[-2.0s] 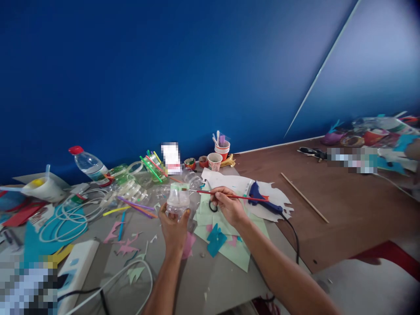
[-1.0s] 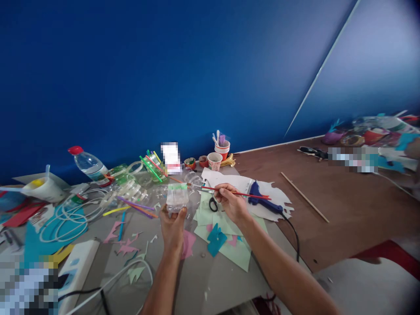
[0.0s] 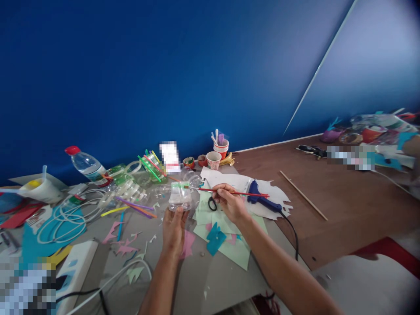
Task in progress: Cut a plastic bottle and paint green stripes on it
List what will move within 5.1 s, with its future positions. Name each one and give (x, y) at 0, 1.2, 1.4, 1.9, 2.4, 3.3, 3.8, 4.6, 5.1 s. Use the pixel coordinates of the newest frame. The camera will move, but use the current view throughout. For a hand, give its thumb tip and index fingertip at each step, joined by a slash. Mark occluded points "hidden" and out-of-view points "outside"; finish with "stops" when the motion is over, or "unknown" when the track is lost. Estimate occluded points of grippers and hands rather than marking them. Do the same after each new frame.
cut clear plastic bottle with green stripes: (180, 194) (180, 194) (181, 194) (172, 195) (168, 197) (172, 198) stops
red paintbrush: (227, 192) (229, 194) (230, 194) (233, 191) (228, 190) (239, 140) (227, 139) (222, 140) (228, 138)
left hand: (180, 205)/(180, 203) (179, 205)/(180, 204) (179, 205)/(180, 205) (173, 204)/(174, 203) (168, 206)/(172, 206) (169, 206)/(174, 205) stops
right hand: (218, 190)/(215, 189) (218, 192)/(215, 191) (218, 193)/(216, 192) (221, 187)/(220, 183) (214, 187)/(213, 183) (221, 141)/(222, 146) (219, 145)/(219, 150) (216, 147)/(216, 150) (221, 144)/(220, 148)

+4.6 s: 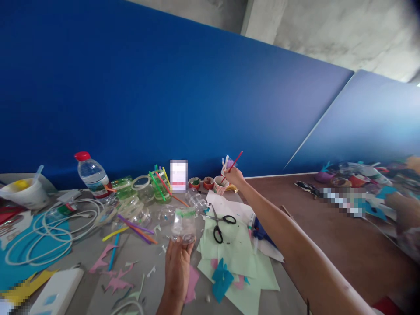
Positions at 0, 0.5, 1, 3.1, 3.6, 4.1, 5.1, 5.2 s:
red paintbrush: (232, 166) (240, 166) (241, 167) hidden (229, 168) (230, 216) (240, 225) (240, 226)
left hand: (182, 235)/(184, 229) (181, 235)/(183, 228) (178, 236)/(181, 233) (186, 239)/(186, 228) (184, 237)/(185, 231) (182, 237)/(184, 232) (187, 238)/(184, 238) (187, 238)/(184, 236)

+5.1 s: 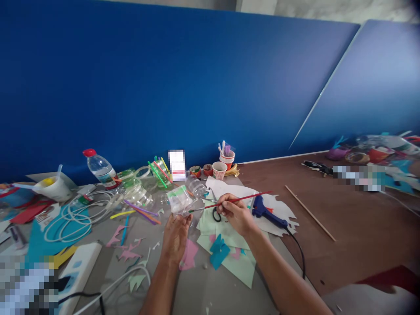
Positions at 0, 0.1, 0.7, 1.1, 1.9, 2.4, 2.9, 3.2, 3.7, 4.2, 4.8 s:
cut clear plastic bottle with green stripes: (179, 200) (179, 201) (180, 200) (180, 200) (192, 204) (195, 204) (201, 206) (203, 209) (200, 214) (198, 219) (184, 210)
red paintbrush: (230, 201) (230, 202) (229, 202) (248, 203) (214, 231) (221, 225) (225, 220) (228, 217) (226, 219) (226, 222) (246, 206)
left hand: (181, 215)/(180, 216) (182, 215)/(180, 215) (182, 214)/(181, 215) (182, 214)/(183, 211) (199, 220)/(198, 206) (198, 221)/(201, 210) (165, 215)/(177, 207) (164, 219)/(179, 210) (171, 218)/(195, 216) (167, 214)/(196, 213) (186, 228)/(192, 207)
right hand: (222, 202)/(221, 204) (222, 202)/(221, 204) (222, 202)/(221, 204) (232, 193)/(225, 188) (198, 224)/(203, 197) (203, 220)/(208, 195) (209, 222)/(213, 190) (213, 218)/(214, 189) (213, 221)/(211, 191) (214, 227)/(209, 195) (232, 195)/(221, 199)

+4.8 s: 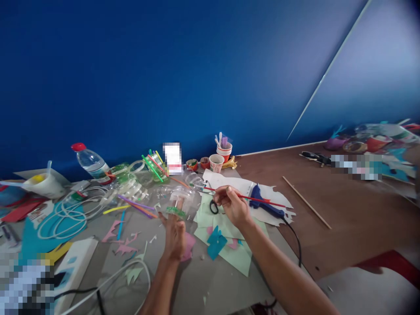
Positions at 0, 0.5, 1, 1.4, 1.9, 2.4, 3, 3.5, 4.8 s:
red paintbrush: (241, 197) (237, 196) (236, 196) (235, 197) (233, 197) (235, 195) (234, 194) (233, 196) (230, 189)
left hand: (181, 221)/(188, 200) (190, 222)/(190, 202) (190, 221)/(192, 203) (162, 217)/(177, 199) (141, 212)/(165, 198) (150, 211)/(173, 197) (143, 212)/(163, 196) (141, 213)/(160, 197) unknown
right hand: (227, 187)/(217, 191) (223, 187)/(216, 193) (222, 187)/(215, 192) (221, 188)/(214, 194) (217, 189)/(212, 195) (224, 186)/(217, 191) (224, 187)/(217, 192) (219, 189)/(213, 194) (229, 187)/(229, 189)

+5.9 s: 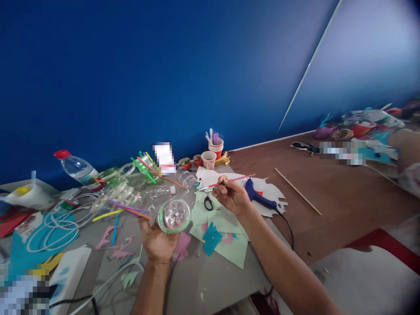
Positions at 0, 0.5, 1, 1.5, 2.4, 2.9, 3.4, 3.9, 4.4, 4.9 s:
cut clear plastic bottle with green stripes: (174, 215) (169, 218) (167, 219) (163, 209) (161, 209) (164, 207) (162, 207) (164, 211) (164, 213) (172, 227)
red paintbrush: (224, 183) (219, 188) (219, 189) (216, 190) (223, 189) (224, 187) (222, 187) (218, 193) (220, 188) (222, 188)
left hand: (141, 215)/(156, 203) (139, 216)/(153, 208) (137, 217)/(153, 208) (136, 216)/(150, 202) (142, 215)/(148, 204) (144, 213)/(149, 204) (145, 214)/(146, 203) (147, 213)/(151, 201) (149, 214)/(154, 202) (142, 217)/(165, 213)
right hand: (223, 180)/(222, 182) (215, 187)/(211, 190) (216, 189)/(211, 192) (213, 189)/(209, 192) (213, 192)/(210, 193) (215, 191)/(211, 191) (215, 190)/(212, 190) (217, 193)/(212, 195) (217, 191)/(213, 192) (219, 187)/(216, 190)

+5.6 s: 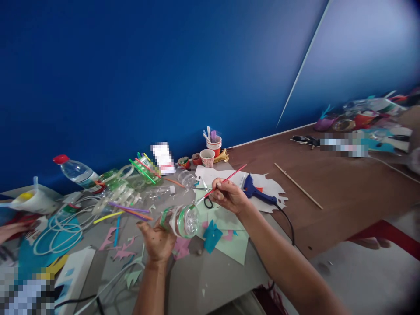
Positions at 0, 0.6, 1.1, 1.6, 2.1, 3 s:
left hand: (136, 220)/(167, 209) (143, 221)/(173, 212) stops

